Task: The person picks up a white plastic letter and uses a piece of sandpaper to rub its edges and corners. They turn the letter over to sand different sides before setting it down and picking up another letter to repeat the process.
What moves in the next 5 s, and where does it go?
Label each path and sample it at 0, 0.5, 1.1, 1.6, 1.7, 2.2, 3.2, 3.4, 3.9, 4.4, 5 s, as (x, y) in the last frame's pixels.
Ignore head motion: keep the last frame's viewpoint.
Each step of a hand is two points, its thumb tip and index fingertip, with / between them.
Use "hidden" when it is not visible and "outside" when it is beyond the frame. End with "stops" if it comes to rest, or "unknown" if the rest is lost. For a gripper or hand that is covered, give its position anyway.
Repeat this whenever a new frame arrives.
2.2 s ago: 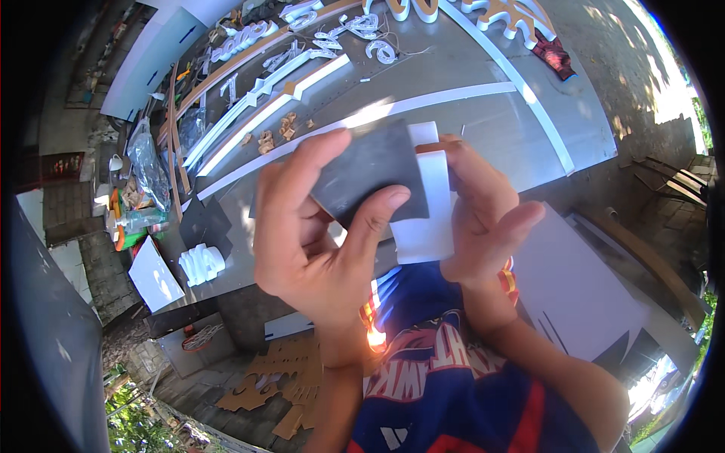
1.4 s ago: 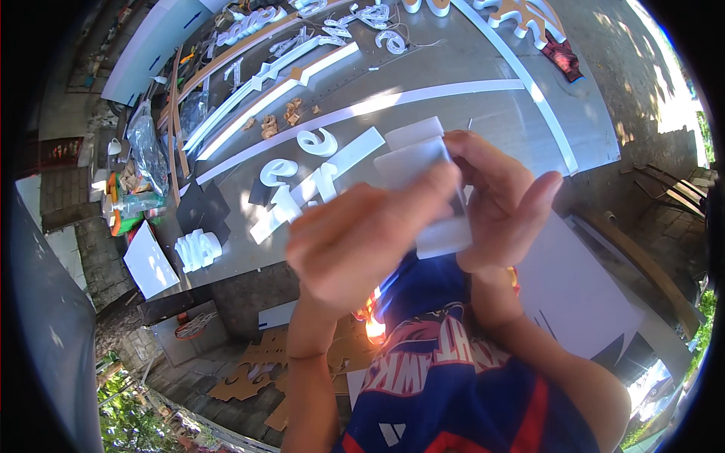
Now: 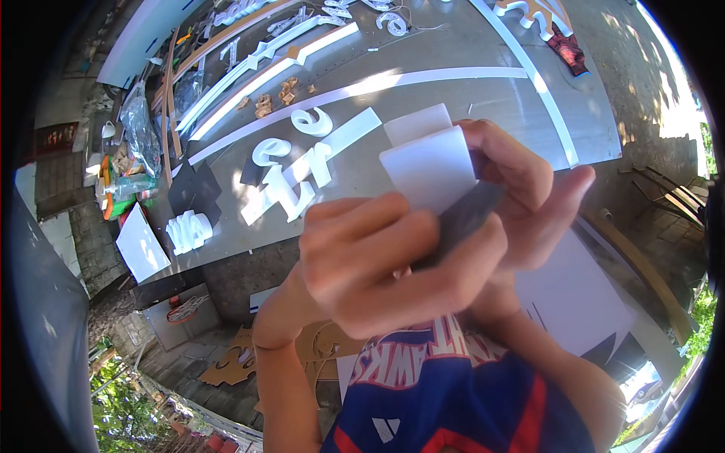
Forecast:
white plastic letter N: (428, 164) (465, 193) (481, 185) (489, 176) (484, 154) (478, 155) (463, 143) (462, 157) (457, 158) (449, 161) (456, 161)
dark gray sandpaper piece: (459, 221) (264, 145) (452, 195) (462, 173) (474, 203) (451, 187) (439, 192) (419, 194) (448, 213) (439, 140) (460, 107)
left hand: (441, 225)/(455, 189) (324, 182)/(117, 150) (424, 225)/(445, 176) (453, 216)/(457, 157) (451, 231)/(452, 180) (461, 215)/(440, 134) (448, 228)/(480, 193) (416, 209)/(456, 173) (415, 231)/(453, 202) (403, 191)/(441, 146) (415, 171)/(462, 124)
right hand: (605, 174)/(437, 148) (627, 209)/(515, 143) (622, 207)/(511, 135) (622, 230)/(527, 129) (620, 247)/(516, 134) (618, 233)/(467, 135) (617, 197)/(498, 114) (604, 176)/(486, 109) (597, 162)/(471, 106) (588, 135)/(450, 105) (589, 141)/(470, 107)

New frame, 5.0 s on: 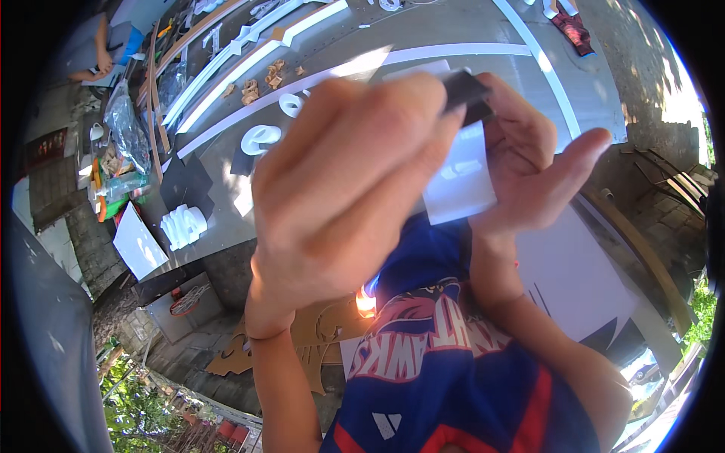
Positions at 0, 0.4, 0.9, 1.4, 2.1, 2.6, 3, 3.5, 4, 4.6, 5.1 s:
white plastic letter N: (457, 159) (473, 130) (451, 131) (448, 134) (457, 166) (455, 130) (445, 129) (524, 155) (538, 182) (486, 157) (451, 165)
dark gray sandpaper piece: (462, 96) (444, 220) (449, 247) (440, 246) (426, 157) (415, 226) (356, 269) (433, 298) (444, 302) (455, 273) (473, 328)
left hand: (408, 176)/(466, 118) (405, 271)/(441, 221) (425, 257)/(441, 256) (422, 241)/(424, 247) (386, 229)/(427, 158) (397, 272)/(430, 234) (389, 281)/(386, 267) (438, 303)/(463, 301) (438, 309)/(475, 282) (436, 258)/(455, 227) (436, 279)/(463, 261)
right hand: (609, 136)/(474, 94) (632, 234)/(472, 116) (626, 176)/(506, 80) (492, 49)/(451, 100) (479, 80)/(443, 130) (521, 104)/(457, 97) (422, 238)/(499, 138) (425, 288)/(531, 216) (452, 316)/(552, 265) (449, 285)/(532, 237) (422, 248)/(490, 208)

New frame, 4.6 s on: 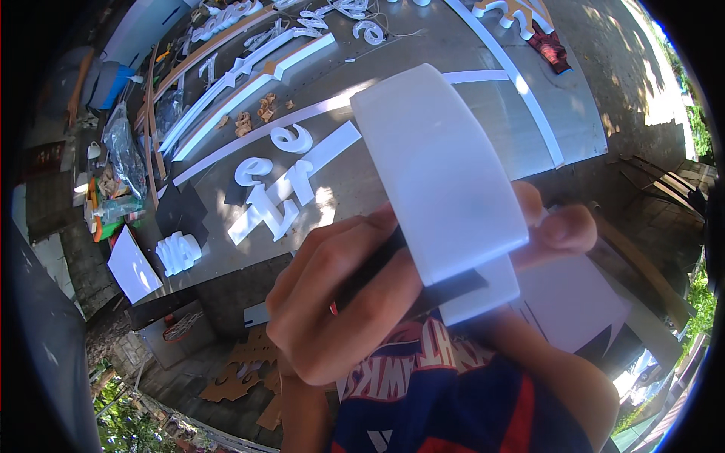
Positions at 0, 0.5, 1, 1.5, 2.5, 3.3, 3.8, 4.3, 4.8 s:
white plastic letter N: (444, 190) (416, 199) (411, 175) (375, 196) (352, 197) (353, 190) (365, 190) (351, 205) (426, 213)
dark gray sandpaper piece: (425, 289) (444, 336) (447, 322) (456, 314) (417, 248) (427, 259) (424, 277) (427, 282) (335, 257)
left hand: (411, 277)/(421, 250) (412, 296)/(431, 278) (414, 320)/(424, 311) (422, 316)/(432, 306) (373, 273)/(391, 240) (395, 280)/(404, 253) (399, 295)/(406, 268) (394, 305)/(402, 275) (317, 283)/(324, 253)
right hand: (418, 297)/(487, 254) (395, 268)/(450, 232) (390, 253)/(437, 222) (391, 280)/(427, 249) (365, 246)/(380, 179) (367, 230)/(391, 155) (367, 238)/(399, 168) (360, 241)/(386, 173) (422, 267)/(490, 189)

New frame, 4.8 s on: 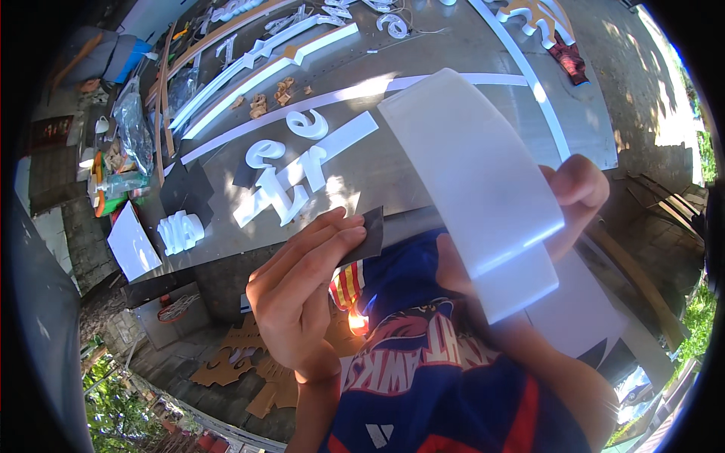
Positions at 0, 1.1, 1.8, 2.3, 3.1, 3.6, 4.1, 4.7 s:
white plastic letter N: (478, 193) (442, 186) (432, 158) (416, 171) (441, 178) (548, 245) (498, 161) (490, 146)
dark gray sandpaper piece: (362, 236) (401, 185) (432, 182) (421, 214) (217, 156) (454, 205) (347, 182) (251, 198)
left hand: (339, 261)/(352, 229) (380, 201)/(370, 188) (396, 200)/(382, 182) (380, 204)/(378, 196) (252, 188)/(173, 152) (466, 244)/(411, 131) (325, 205)/(282, 138) (244, 263)/(286, 111)
right hand: (471, 246)/(537, 178) (407, 224)/(478, 121) (380, 217)/(469, 122) (379, 223)/(458, 125) (419, 226)/(473, 117) (586, 227)/(569, 158) (600, 229)/(521, 77) (585, 151)/(516, 85)

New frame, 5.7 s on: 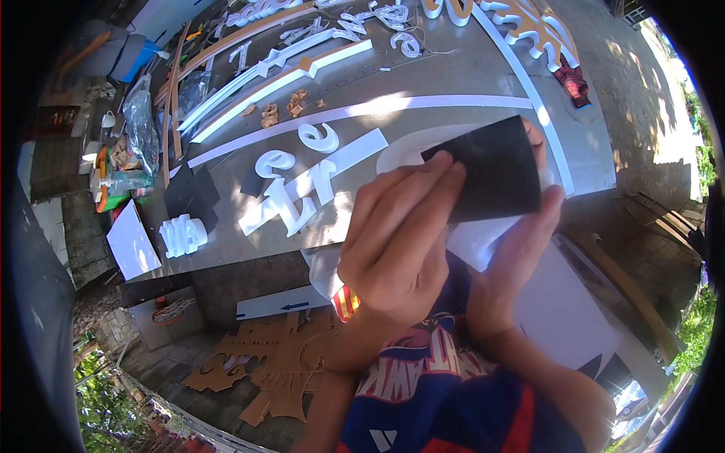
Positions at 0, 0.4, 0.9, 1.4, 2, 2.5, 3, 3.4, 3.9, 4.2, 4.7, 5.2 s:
white plastic letter N: (476, 221) (498, 223) (510, 208) (482, 181) (518, 198) (516, 185) (513, 190) (501, 191) (499, 207) (485, 181) (468, 186) (471, 172)
dark gray sandpaper piece: (485, 172) (513, 162) (525, 205) (496, 225) (464, 241) (467, 261) (459, 229) (460, 249) (465, 177) (499, 243) (525, 269) (504, 209)
left hand: (438, 202)/(451, 168) (447, 193)/(470, 152) (462, 222)/(488, 182) (438, 239)/(460, 210) (412, 241)/(430, 221) (413, 262)/(423, 251) (387, 249)/(410, 231) (398, 253)/(415, 236) (405, 208)/(408, 181) (432, 257)/(453, 232) (474, 271)/(486, 251) (448, 232)/(462, 203)
right hand: (579, 185)/(520, 129) (581, 187)/(532, 126) (595, 180)/(549, 118) (571, 165)/(528, 125) (495, 257)/(503, 234) (475, 271)/(472, 242) (490, 256)/(494, 227) (495, 250)/(502, 220) (506, 232)/(529, 199) (507, 226)/(535, 179) (498, 232)/(476, 202) (562, 154)/(521, 130)

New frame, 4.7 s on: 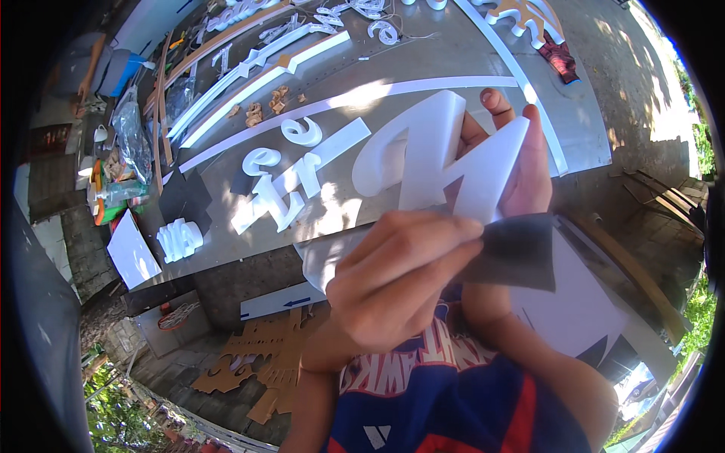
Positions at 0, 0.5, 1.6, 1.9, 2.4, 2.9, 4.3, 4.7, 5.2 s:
white plastic letter N: (447, 164) (444, 147) (435, 155) (437, 160) (461, 206) (472, 187) (495, 142) (475, 138) (389, 167)
dark gray sandpaper piece: (507, 251) (480, 185) (524, 243) (522, 279) (520, 174) (508, 222) (535, 203) (516, 202) (479, 232)
left hand: (450, 254)/(460, 232) (420, 214)/(430, 181) (452, 249)/(483, 221) (457, 282)/(484, 258) (462, 184)/(462, 149) (433, 220)/(464, 181) (453, 221)/(498, 174) (446, 233)/(473, 182) (425, 256)/(433, 230)
right hand: (482, 212)/(458, 181) (545, 122)/(496, 98) (525, 110)/(476, 89) (511, 102)/(461, 88) (534, 138)/(483, 103) (494, 105)/(447, 104) (508, 105)/(452, 101) (479, 118)/(424, 120) (440, 94)/(399, 100)

